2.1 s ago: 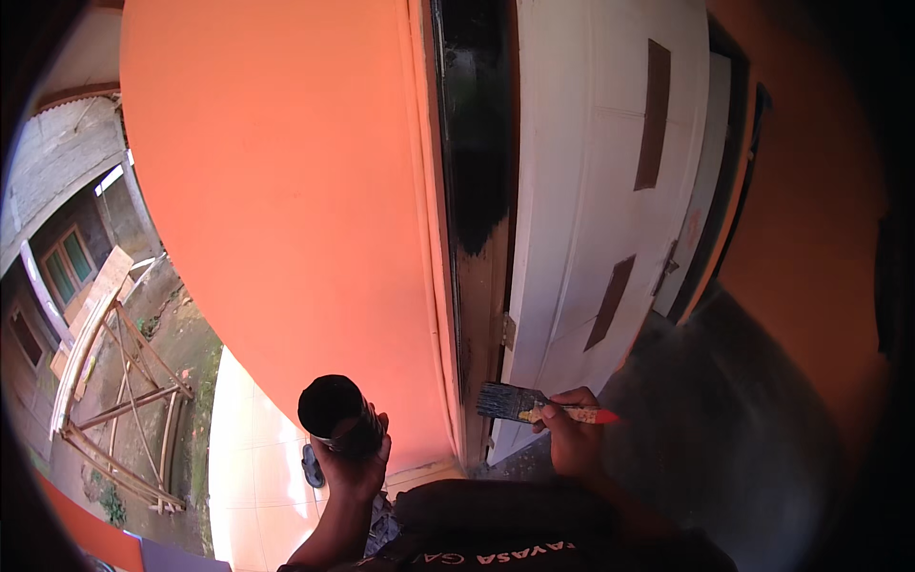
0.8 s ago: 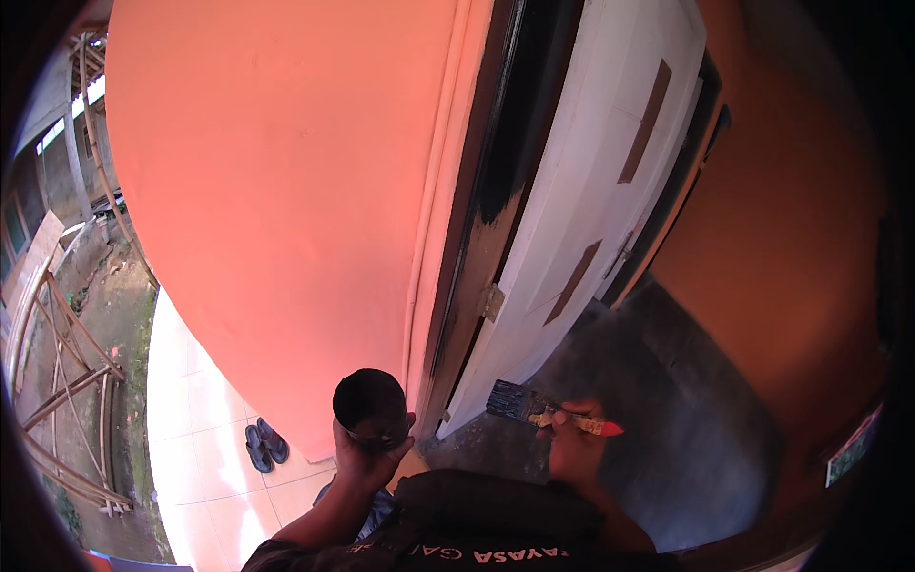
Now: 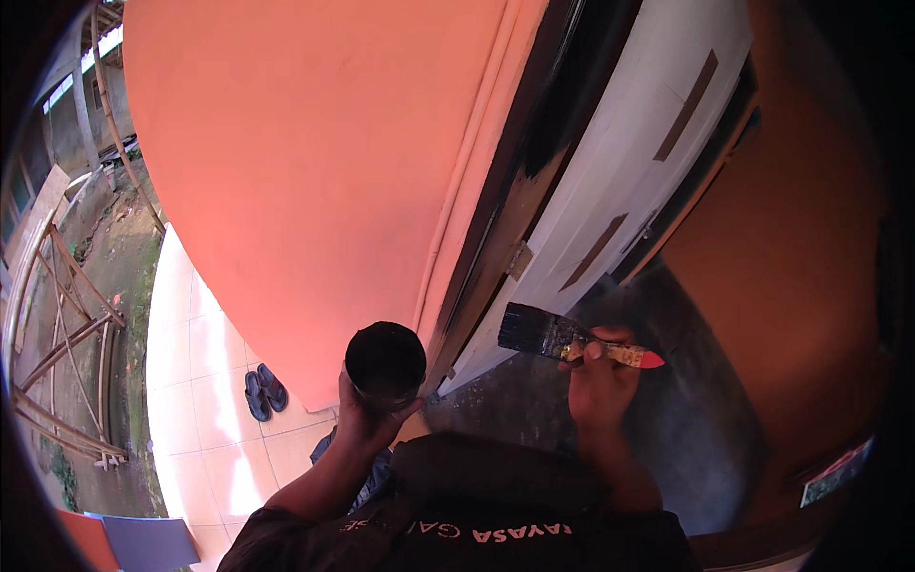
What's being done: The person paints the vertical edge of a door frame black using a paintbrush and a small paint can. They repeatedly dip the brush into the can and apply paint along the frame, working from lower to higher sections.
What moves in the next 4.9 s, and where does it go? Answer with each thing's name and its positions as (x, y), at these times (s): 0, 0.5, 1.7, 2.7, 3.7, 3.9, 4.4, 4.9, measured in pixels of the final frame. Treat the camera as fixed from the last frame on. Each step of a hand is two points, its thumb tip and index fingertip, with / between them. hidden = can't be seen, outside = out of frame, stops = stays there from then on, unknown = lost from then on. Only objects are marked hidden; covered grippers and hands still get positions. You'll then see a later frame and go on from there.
small black paint can: (385, 366) (434, 370) (450, 378) (443, 366) (472, 334) (476, 330) (464, 368) (476, 397)
paintbrush with red-tipped handle: (575, 340) (532, 333) (482, 347) (506, 341) (537, 303) (548, 290) (519, 335) (513, 358)
left hand: (342, 360)/(391, 349) (381, 357)/(431, 348) (390, 360)/(445, 349) (393, 353)/(444, 348) (435, 331)/(467, 322) (446, 330)/(474, 319) (429, 369)/(460, 356) (437, 397)/(463, 388)
right hand: (592, 345)/(599, 330) (546, 324)/(549, 302) (475, 362)/(476, 349) (492, 350)/(495, 336) (554, 296)/(545, 288) (565, 284)/(558, 276) (526, 330)/(521, 322) (524, 349)/(514, 342)

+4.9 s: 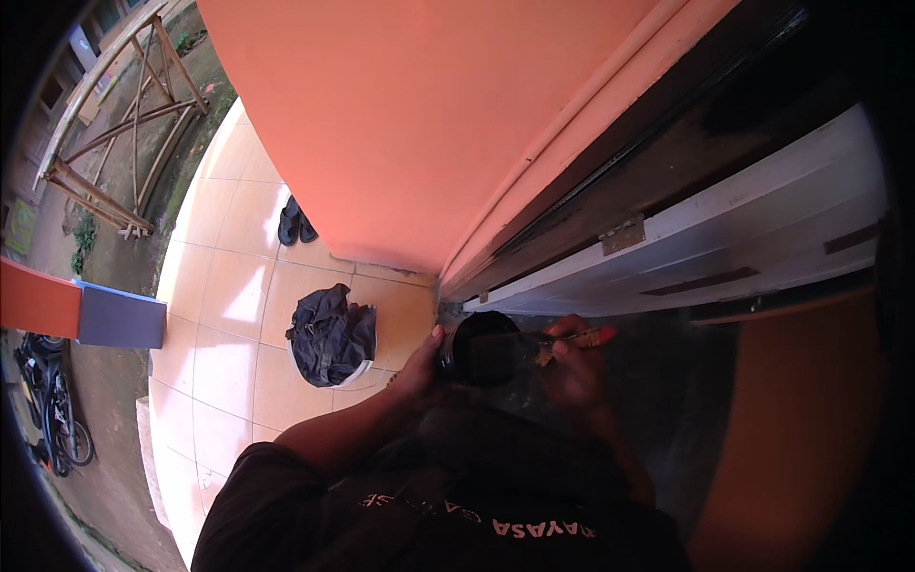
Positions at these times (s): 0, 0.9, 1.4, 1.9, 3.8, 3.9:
small black paint can: (479, 352) (535, 285) (535, 315) stops
paintbrush with red-tipped handle: (540, 346) (632, 304) (609, 321) (631, 294) (621, 312) (621, 312)
left hand: (437, 325)/(473, 331) (490, 255)/(535, 265) (492, 276)/(544, 284) (484, 278)/(536, 280) stops
right hand: (561, 344)/(555, 327) (655, 313)/(652, 292) (596, 333)/(601, 308) (649, 280)/(638, 270) (640, 302)/(628, 287) (643, 302)/(630, 286)

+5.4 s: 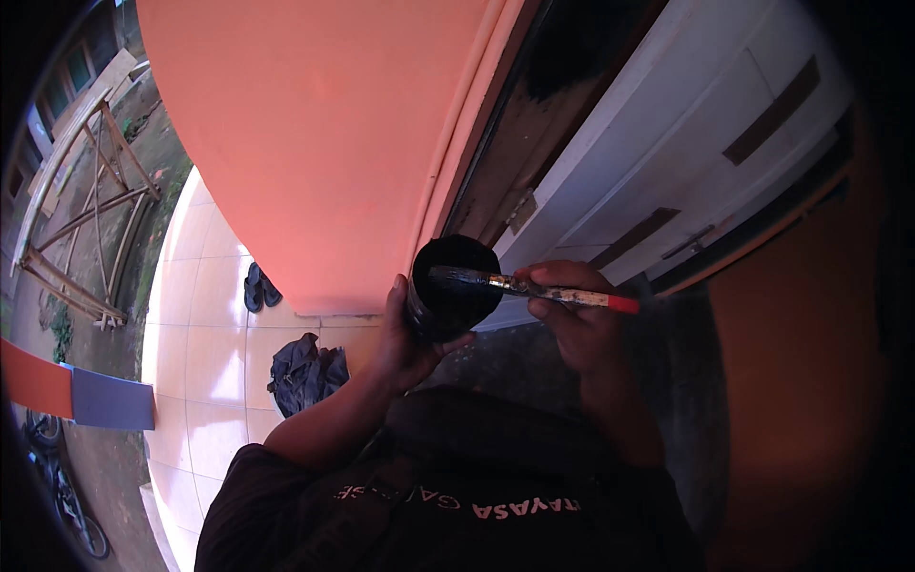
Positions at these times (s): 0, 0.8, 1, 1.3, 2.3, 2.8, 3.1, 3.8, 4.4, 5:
small black paint can: (452, 290) (458, 285) (457, 283) (439, 282) (385, 302) (384, 292) (386, 294) (388, 291) (387, 284) (368, 289)
paintbrush with red-tipped handle: (523, 287) (534, 267) (536, 262) (556, 223) (573, 174) (560, 160) (573, 168) (626, 121) (569, 160) (517, 237)
left hand: (391, 274)/(452, 273) (409, 269)/(457, 273) (407, 267)/(455, 272) (388, 273)/(434, 275) (340, 297)/(383, 291) (336, 287)/(382, 283) (337, 289)/(386, 285) (342, 284)/(393, 279) (340, 278)/(391, 275) (324, 281)/(378, 278)
right hand: (528, 306)/(535, 276) (558, 266)/(547, 253) (556, 266)/(551, 254) (563, 240)/(578, 227) (550, 158)/(563, 156) (541, 150)/(552, 148) (550, 155)/(565, 153) (604, 103)/(619, 102) (548, 147)/(560, 145) (507, 230)/(517, 225)

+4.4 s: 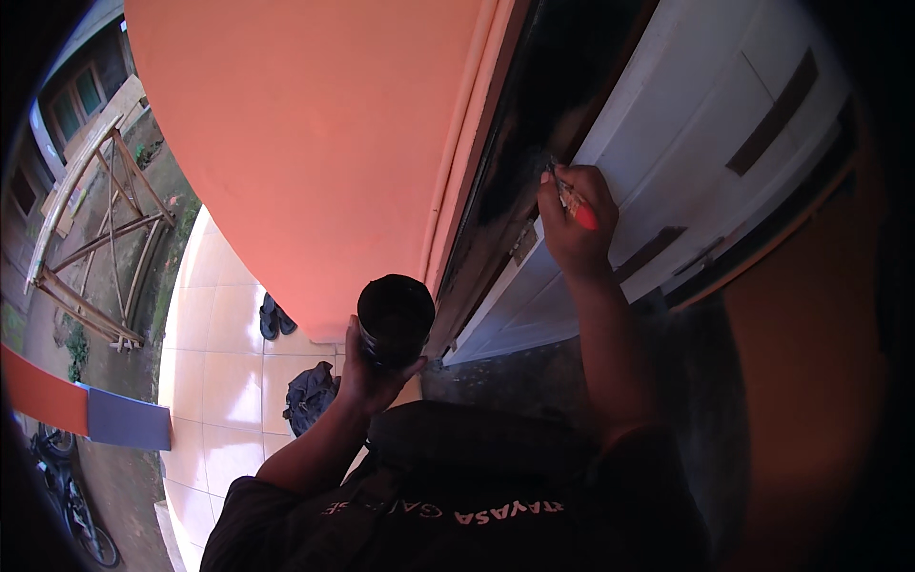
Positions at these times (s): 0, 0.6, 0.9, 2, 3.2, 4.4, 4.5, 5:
small black paint can: (395, 320) (376, 325) (375, 323) (369, 326) (365, 312) (364, 322) stops
paintbrush with red-tipped handle: (566, 193) (520, 271) (585, 146) (508, 208) (577, 142) (525, 206) (499, 258) (600, 98)
left hand: (348, 315)/(399, 310) (333, 319)/(386, 313) (332, 318)/(387, 311) (325, 326)/(374, 316) (320, 311)/(373, 301) (319, 321)/(375, 311) stops
right hand: (545, 181)/(557, 179) (510, 265)/(519, 260) (565, 128)/(580, 129) (503, 213)/(510, 208) (555, 127)/(567, 124) (527, 198)/(526, 185) (501, 263)/(497, 251) (583, 102)/(586, 89)

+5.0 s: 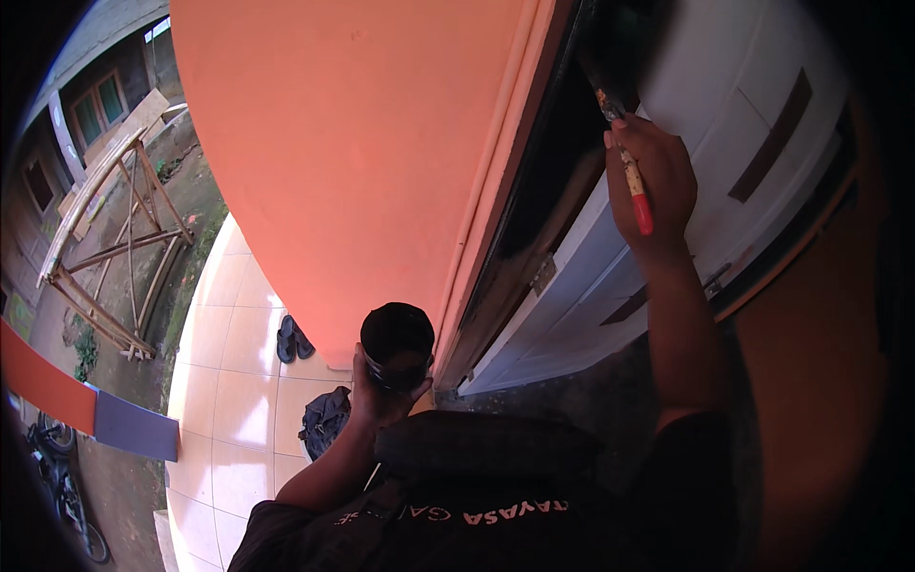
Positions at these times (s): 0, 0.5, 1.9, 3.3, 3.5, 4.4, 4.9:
small black paint can: (396, 346) (393, 341) (394, 343) (433, 357) (437, 366) (450, 357) (457, 362)
paintbrush with red-tipped handle: (619, 140) (569, 223) (548, 288) (524, 306) (457, 334) (498, 306) (496, 313)
left hand: (353, 343)/(409, 336) (350, 338)/(405, 332) (354, 336)/(407, 332) (379, 346)/(430, 337) (381, 354)/(437, 344) (389, 345)/(443, 336) (396, 348)/(451, 337)
right hand: (605, 144)/(608, 132) (567, 225)/(569, 214) (551, 287)/(552, 280) (530, 306)/(523, 291) (450, 354)/(455, 339) (488, 311)/(483, 298) (481, 331)/(479, 318)

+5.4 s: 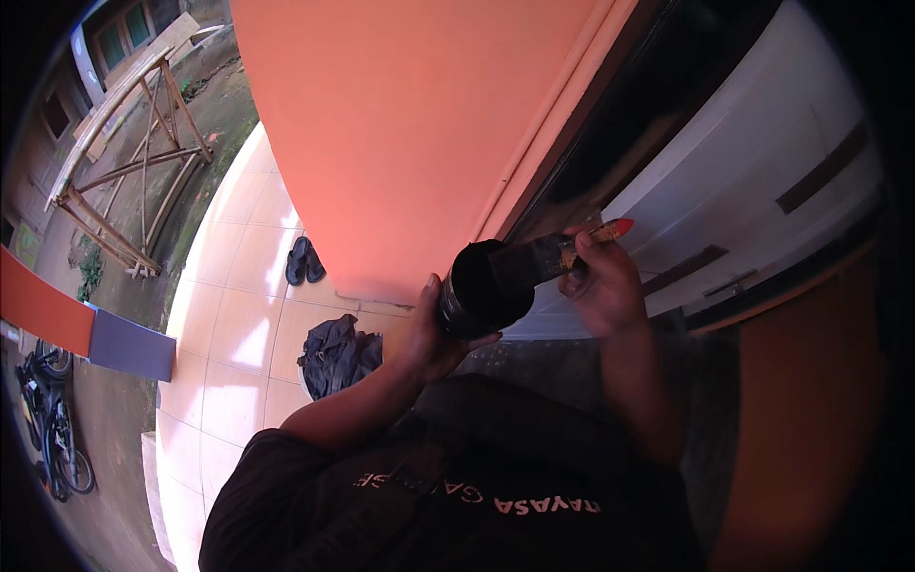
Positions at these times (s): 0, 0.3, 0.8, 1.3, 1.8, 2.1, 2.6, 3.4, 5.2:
small black paint can: (483, 290) (471, 293) (486, 286) (506, 293) (530, 266) (523, 262) (472, 264) (441, 277) (429, 279)
paintbrush with red-tipped handle: (562, 252) (549, 269) (565, 273) (579, 287) (624, 252) (661, 202) (595, 242) stops
left hand: (428, 271)/(478, 273) (421, 274)/(474, 278) (443, 261)/(490, 272) (468, 270)/(508, 283) (494, 240)/(529, 253) (484, 239)/(523, 253) (435, 245)/(481, 255) (404, 260)/(453, 268) (392, 261)/(446, 267)
right hand: (585, 235)/(572, 232) (570, 257)/(559, 252) (589, 271)/(580, 265) (597, 284)/(592, 277) (643, 262)/(642, 251) (652, 203)/(675, 204) (587, 238)/(603, 238) (579, 235)/(592, 234) (588, 231)/(604, 229)

